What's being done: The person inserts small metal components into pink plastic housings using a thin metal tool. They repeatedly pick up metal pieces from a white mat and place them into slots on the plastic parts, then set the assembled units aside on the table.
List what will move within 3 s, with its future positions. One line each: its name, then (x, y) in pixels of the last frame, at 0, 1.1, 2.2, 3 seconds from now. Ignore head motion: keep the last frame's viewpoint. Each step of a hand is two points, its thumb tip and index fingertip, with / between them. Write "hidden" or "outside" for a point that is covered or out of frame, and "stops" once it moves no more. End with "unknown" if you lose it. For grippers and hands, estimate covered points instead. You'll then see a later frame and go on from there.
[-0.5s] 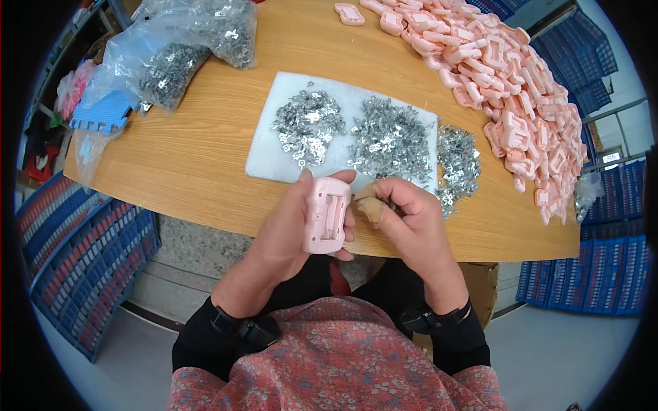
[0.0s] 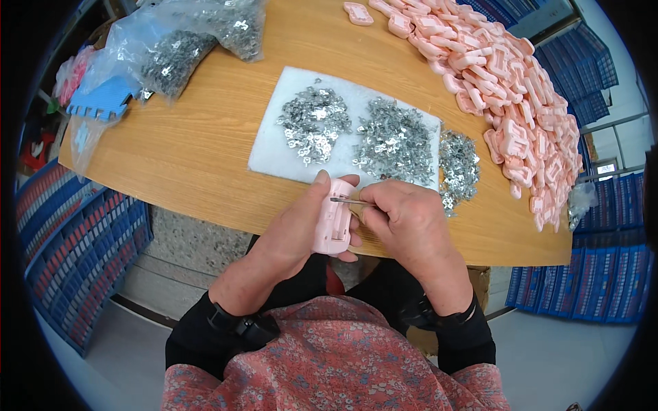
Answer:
pink plastic housing: (334, 217) (329, 213) (331, 214) (342, 229)
thin metal tool: (356, 201) (346, 208) (361, 197) (392, 189)
left hand: (318, 174)/(356, 184) (315, 168)/(358, 194) (314, 167)/(353, 178) (349, 217)/(350, 190)
right hand: (365, 209)/(366, 201) (358, 224)/(347, 189) (365, 215)/(354, 189) (366, 202)/(360, 203)

